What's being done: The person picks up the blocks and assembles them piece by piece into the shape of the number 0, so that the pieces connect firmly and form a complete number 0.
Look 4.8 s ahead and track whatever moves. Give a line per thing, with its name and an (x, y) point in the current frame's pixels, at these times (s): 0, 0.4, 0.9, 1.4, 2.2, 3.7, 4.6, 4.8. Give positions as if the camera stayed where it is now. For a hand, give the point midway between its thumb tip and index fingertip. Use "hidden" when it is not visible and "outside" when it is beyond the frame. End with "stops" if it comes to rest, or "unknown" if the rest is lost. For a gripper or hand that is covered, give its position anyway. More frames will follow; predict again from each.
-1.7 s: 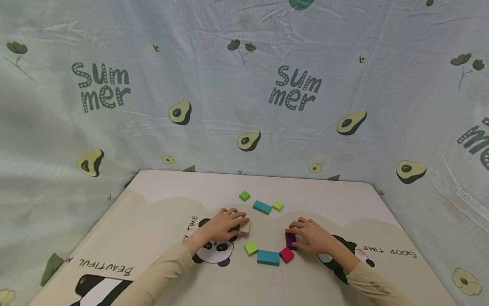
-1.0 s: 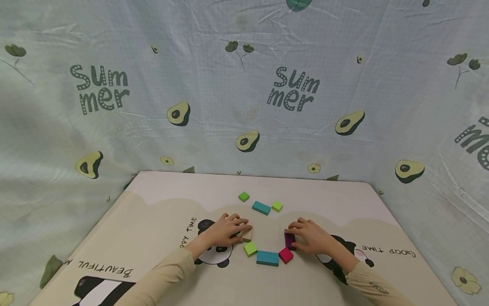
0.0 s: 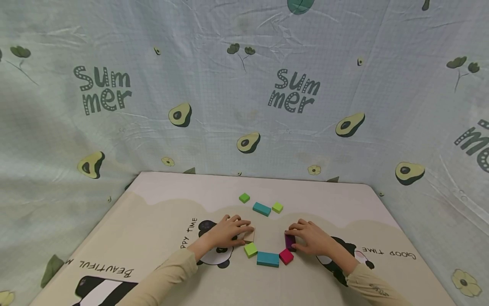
right hand: (285, 240) (285, 241) (285, 240) (285, 240) (286, 240) (278, 210) (277, 212) (278, 214)

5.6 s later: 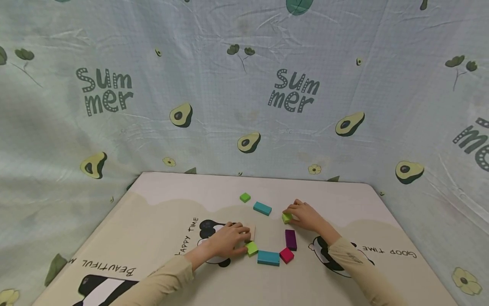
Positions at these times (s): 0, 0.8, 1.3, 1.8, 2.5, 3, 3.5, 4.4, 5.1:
right hand: (282, 218) (281, 224) (281, 225) (282, 225) (282, 226) (283, 224) (286, 226) (286, 234) (286, 234)

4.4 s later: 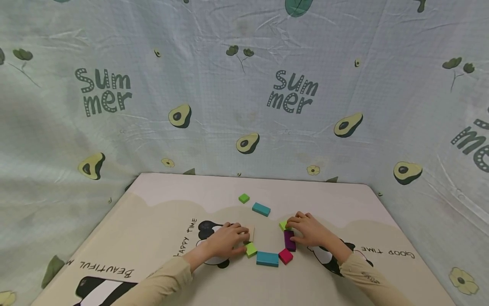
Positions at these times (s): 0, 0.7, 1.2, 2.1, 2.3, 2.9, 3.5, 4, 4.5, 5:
green square block: (244, 198) (244, 198) (244, 198) (243, 201) (242, 205) (242, 210) (245, 214) (249, 217) (252, 220) (254, 221)
left hand: (246, 243) (245, 225) (240, 201) (240, 204) (240, 206) (240, 208) (243, 212) (246, 215) (250, 217) (251, 219)

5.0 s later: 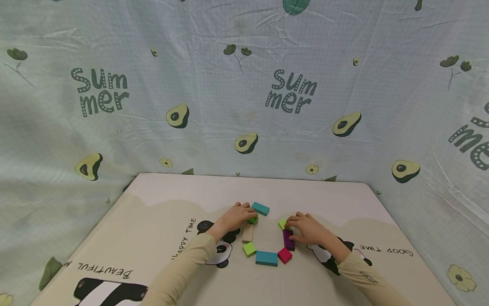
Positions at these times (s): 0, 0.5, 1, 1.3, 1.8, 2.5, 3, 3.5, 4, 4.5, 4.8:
left hand: (250, 218) (251, 218) (251, 219) (251, 219) (251, 219) (251, 219) (251, 220) (249, 222) (249, 228) stops
right hand: (284, 234) (284, 233) (284, 234) (284, 233) (283, 233) (284, 233) (284, 233) (284, 232) (280, 222) (273, 218) (268, 216)

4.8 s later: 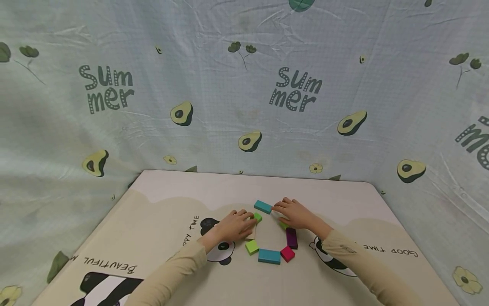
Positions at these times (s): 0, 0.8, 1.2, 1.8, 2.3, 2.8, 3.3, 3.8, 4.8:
teal rectangular block: (263, 207) (263, 206) (263, 206) (267, 209) (271, 213) stops
right hand: (271, 215) (261, 210) (261, 207) (266, 209) (271, 214) (270, 217) (270, 218) (270, 219) (282, 223)

